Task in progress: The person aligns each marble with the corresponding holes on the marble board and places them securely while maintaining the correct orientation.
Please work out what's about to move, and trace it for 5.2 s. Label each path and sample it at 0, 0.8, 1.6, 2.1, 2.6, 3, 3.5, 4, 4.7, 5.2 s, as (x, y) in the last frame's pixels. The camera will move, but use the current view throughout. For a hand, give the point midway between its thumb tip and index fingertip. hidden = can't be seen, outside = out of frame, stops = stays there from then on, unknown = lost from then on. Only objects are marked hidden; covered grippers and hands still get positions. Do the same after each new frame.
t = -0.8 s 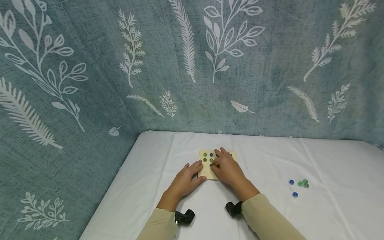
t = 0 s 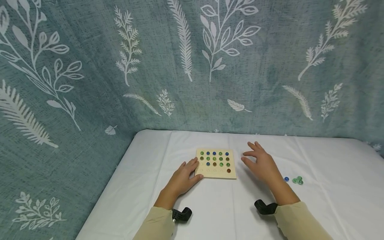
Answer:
green glass marble: (299, 178) (299, 178) (299, 178) (299, 178) (299, 178) (297, 175) (255, 154) (208, 158) (202, 163) (202, 163)
right hand: (245, 155) (296, 161) (302, 172) (301, 174) (302, 174) (299, 168) (257, 151) (212, 159) (205, 164) (210, 159)

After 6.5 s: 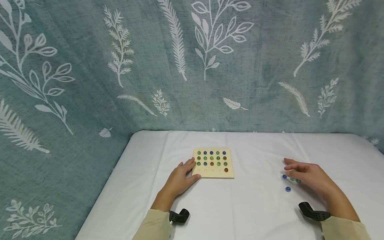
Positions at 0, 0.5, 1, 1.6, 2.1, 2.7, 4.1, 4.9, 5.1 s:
blue glass marble: (284, 176) (284, 176) (284, 176) (284, 176) (284, 175) (250, 158) (219, 168) stops
right hand: (283, 168) (282, 172) (281, 173) (281, 172) (280, 173) (249, 156) (221, 167) (225, 162) (234, 159)

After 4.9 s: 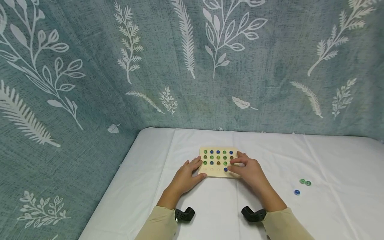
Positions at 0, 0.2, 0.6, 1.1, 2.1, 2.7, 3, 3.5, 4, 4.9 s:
green glass marble: (302, 181) (302, 181) (302, 181) (302, 181) (303, 180) (302, 179) (289, 168) (239, 162) (221, 168) (219, 169)
right hand: (233, 163) (241, 159) (282, 158) (302, 168) (300, 178) (300, 176) (287, 166) (241, 162) (222, 168) (221, 168)

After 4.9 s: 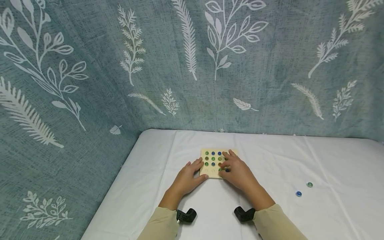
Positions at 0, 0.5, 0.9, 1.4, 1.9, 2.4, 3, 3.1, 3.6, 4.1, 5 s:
blue glass marble: (299, 194) (299, 194) (299, 194) (299, 194) (299, 194) (299, 194) (288, 179) (277, 175) (229, 167) (214, 169) (213, 170)
right hand: (223, 169) (245, 164) (279, 164) (300, 179) (299, 189) (297, 192) (284, 177) (275, 173) (230, 166) (215, 169) (219, 167)

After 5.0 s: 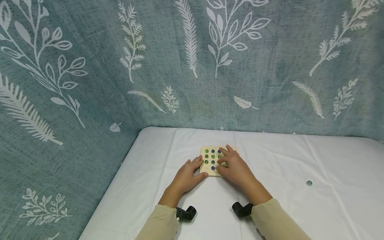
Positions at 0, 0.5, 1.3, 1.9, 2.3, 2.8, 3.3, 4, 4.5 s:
green glass marble: (309, 183) (309, 183) (309, 183) (309, 182) (308, 183) (308, 181) (274, 168) (211, 166) (206, 168)
right hand: (220, 165) (256, 158) (315, 173) (308, 178) (308, 179) (307, 177) (274, 165) (213, 165) (209, 168)

